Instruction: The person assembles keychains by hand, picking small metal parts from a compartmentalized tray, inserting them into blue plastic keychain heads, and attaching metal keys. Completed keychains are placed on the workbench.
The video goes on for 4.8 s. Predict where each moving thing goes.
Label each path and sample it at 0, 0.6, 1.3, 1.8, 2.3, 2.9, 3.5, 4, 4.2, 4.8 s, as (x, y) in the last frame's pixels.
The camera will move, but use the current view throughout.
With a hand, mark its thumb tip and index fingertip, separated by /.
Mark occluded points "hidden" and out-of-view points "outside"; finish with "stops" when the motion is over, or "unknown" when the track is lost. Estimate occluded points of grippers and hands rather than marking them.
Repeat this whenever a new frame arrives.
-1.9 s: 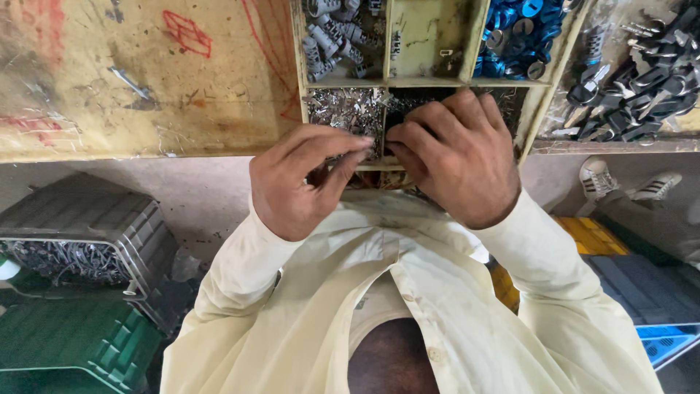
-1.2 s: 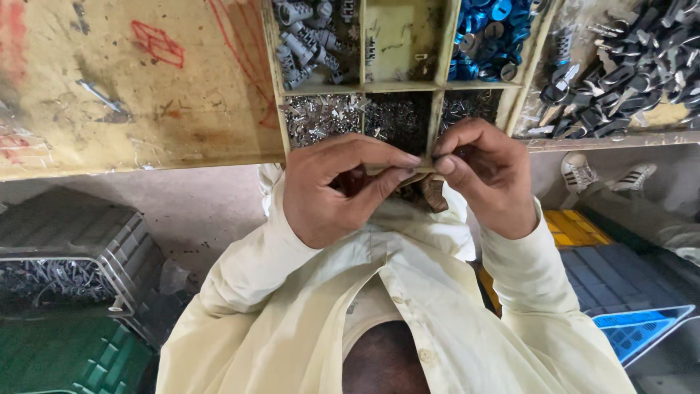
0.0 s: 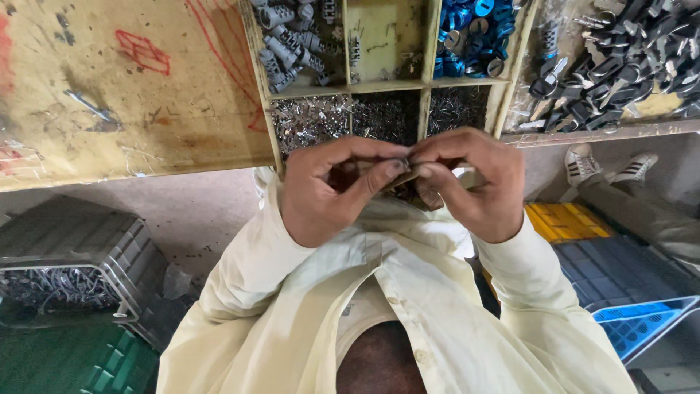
tiny metal lock shutter: (406, 163) (411, 166) (401, 174) (402, 166) (405, 169) (404, 175) (404, 168) (451, 164) (447, 157) (432, 159)
left hand: (392, 171)/(399, 152) (395, 174)/(403, 157) (384, 185)/(389, 170) (387, 171)/(390, 161) (395, 175)/(393, 159) (392, 178)/(393, 166) (396, 174)/(401, 165) (436, 165)/(448, 166) (429, 163)/(440, 162) (419, 168)/(430, 161)
right hand: (423, 165)/(426, 154) (431, 168)/(428, 163) (412, 178)/(423, 166) (418, 165)/(421, 152) (420, 168)/(420, 161) (418, 140)/(421, 129) (464, 132)/(471, 133) (460, 170)/(478, 168) (453, 164)/(473, 164) (434, 168)/(455, 171)

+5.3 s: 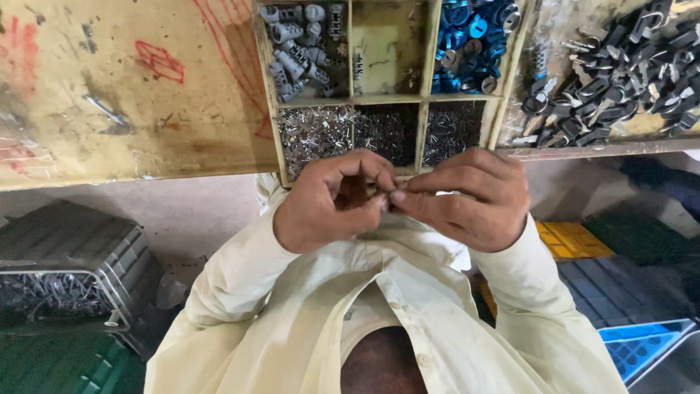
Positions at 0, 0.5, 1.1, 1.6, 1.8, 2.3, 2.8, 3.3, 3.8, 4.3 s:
grey lock cylinder: hidden hidden (348, 154) (379, 186) (379, 187) (382, 178) (364, 161) (387, 172) (402, 180) (389, 191)
blue lock cap: hidden hidden hidden hidden hidden hidden hidden (475, 85) (417, 169) (402, 183)
tiny metal lock shutter: (387, 197) (297, 169) (326, 167) (368, 181) hidden hidden hidden hidden hidden hidden
left hand: (379, 206)/(387, 193) (290, 176)/(286, 160) (314, 172)/(309, 160) (364, 196)/(352, 186) (368, 195)/(352, 186) (372, 197)/(366, 174) (359, 183)/(363, 160) (385, 200)/(395, 171) (393, 192)/(408, 167) (387, 207)/(397, 172)
right hand: (394, 205)/(404, 200) (306, 85)/(305, 66) (366, 161)/(375, 133) (394, 180)/(396, 167) (386, 178)/(392, 169) (400, 173)/(405, 164) (432, 138)/(423, 133) (463, 90)/(478, 81) (425, 180)/(435, 157) (419, 186)/(423, 173)

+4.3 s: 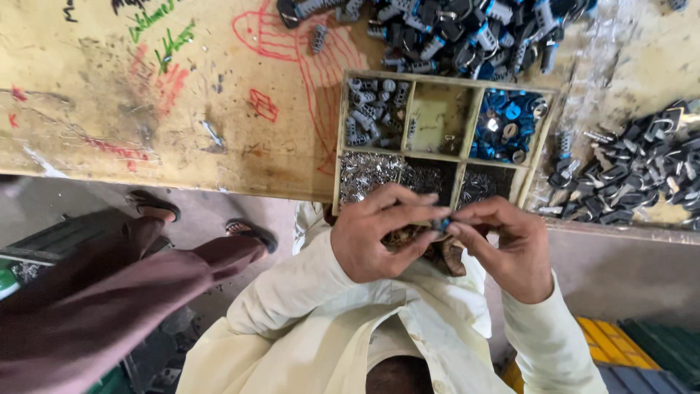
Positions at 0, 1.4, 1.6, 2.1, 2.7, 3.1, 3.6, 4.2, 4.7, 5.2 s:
black keys on a ring with a grey lock cylinder: (562, 169) (489, 218) (484, 227) (451, 251) (439, 273) hidden hidden hidden hidden hidden
grey lock cylinder: (434, 223) (471, 241) (453, 233) (427, 249) (418, 271) hidden hidden hidden hidden hidden
blue lock cap: (443, 223) (477, 242) (458, 231) (435, 249) hidden hidden hidden hidden hidden hidden
tiny metal lock shutter: hidden hidden hidden hidden hidden hidden hidden (379, 194) (399, 207) (442, 217)
left hand: (430, 238)/(443, 208) (460, 251)/(475, 237) (450, 241)/(462, 222) (429, 257)/(439, 244) (406, 287)/(409, 253) (377, 200)/(374, 186) (379, 200)/(375, 188) (375, 199)/(373, 191) (385, 213)/(390, 201) (423, 224)/(432, 216)
right hand: (456, 232)/(460, 221) (496, 243)/(520, 227) (488, 242)/(507, 235) (451, 259)/(468, 243) (459, 280)/(436, 268) (440, 177)/(444, 154) (433, 205)/(438, 186) (423, 206)/(420, 194) (438, 212)/(436, 200) (452, 218)/(452, 216)

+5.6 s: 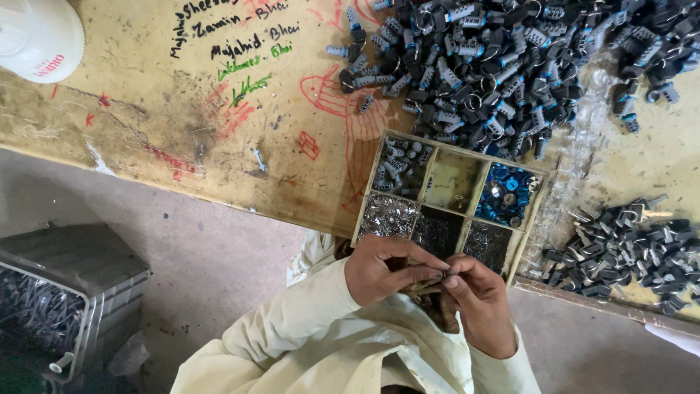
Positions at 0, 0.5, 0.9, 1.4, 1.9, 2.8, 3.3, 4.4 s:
tiny metal lock shutter: (445, 274) (443, 282) (441, 263) (447, 267) (455, 273) (455, 257) (438, 268) (420, 257)
left hand: (433, 275)/(439, 265) (430, 288)/(435, 275) (432, 272)/(434, 259) (439, 274)/(441, 262) (450, 282)/(451, 271) (444, 255)/(455, 265) (433, 278)/(433, 268) (415, 261)/(415, 252)
right hand: (450, 278)/(450, 276) (446, 286)/(462, 279) (475, 264)/(482, 255) (471, 266)/(476, 259) (474, 264)/(482, 257) (461, 262)/(475, 260) (450, 277)/(451, 269) (449, 262)/(454, 239)

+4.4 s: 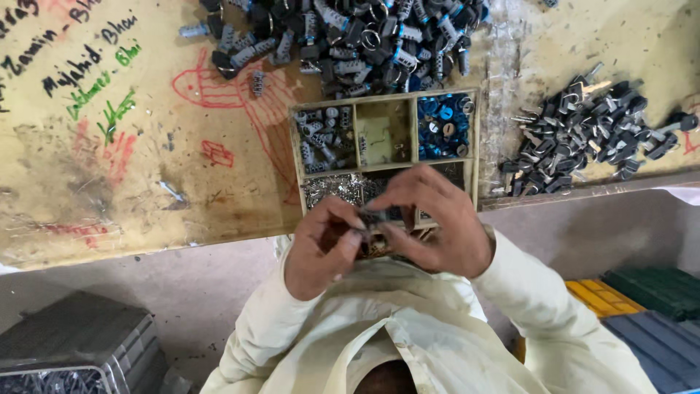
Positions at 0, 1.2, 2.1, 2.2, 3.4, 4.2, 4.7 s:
grey lock cylinder: (374, 217) (385, 232) (373, 228) (374, 221) (414, 242) (416, 235) (392, 233)
blue lock cap: hidden hidden hidden hidden (418, 239) (419, 232) (400, 230)
pair of black keys on a ring: hidden hidden hidden hidden (515, 173) (459, 205) (424, 217)
left hand: (356, 237)/(354, 226) (380, 241)/(367, 230) (368, 238)/(375, 220) (375, 239)/(377, 221) (413, 249)/(418, 229) (412, 239)/(421, 220) (398, 239)/(400, 217)
right hand: (386, 229)/(381, 204) (397, 231)/(393, 218) (410, 221)/(403, 216) (448, 147)/(450, 142) (499, 167)/(510, 154) (470, 220)/(479, 213) (429, 225)/(445, 214)

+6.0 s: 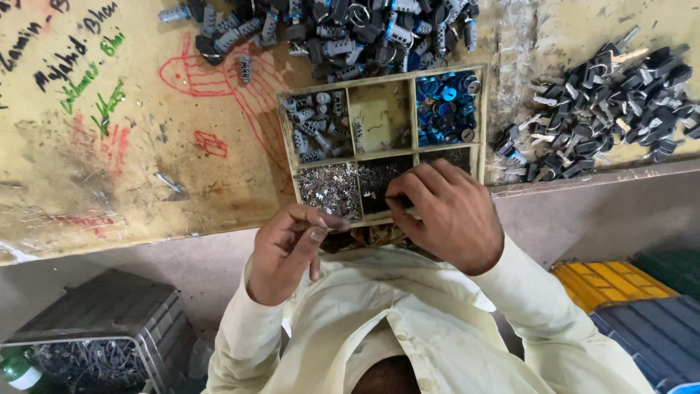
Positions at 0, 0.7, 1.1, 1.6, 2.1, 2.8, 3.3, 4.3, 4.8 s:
tiny metal lock shutter: (328, 228) (378, 221) (400, 214) (399, 224) (400, 214) (405, 221) (401, 217) (395, 220) (414, 217)
left hand: (317, 231)/(320, 224) (374, 230)/(375, 200) (388, 220)/(397, 204) (389, 228)/(395, 214) (387, 220)/(391, 210) (392, 227)/(397, 215) (389, 226)/(394, 216) (380, 231)/(381, 218) (403, 219)/(416, 217)
right hand: (395, 203)/(400, 192) (415, 221)/(416, 209) (421, 220)/(420, 212) (417, 233)/(415, 223) (415, 213)/(415, 209) (420, 218)/(416, 218) (411, 224)/(412, 217) (439, 197)/(441, 191) (420, 220)/(432, 216)

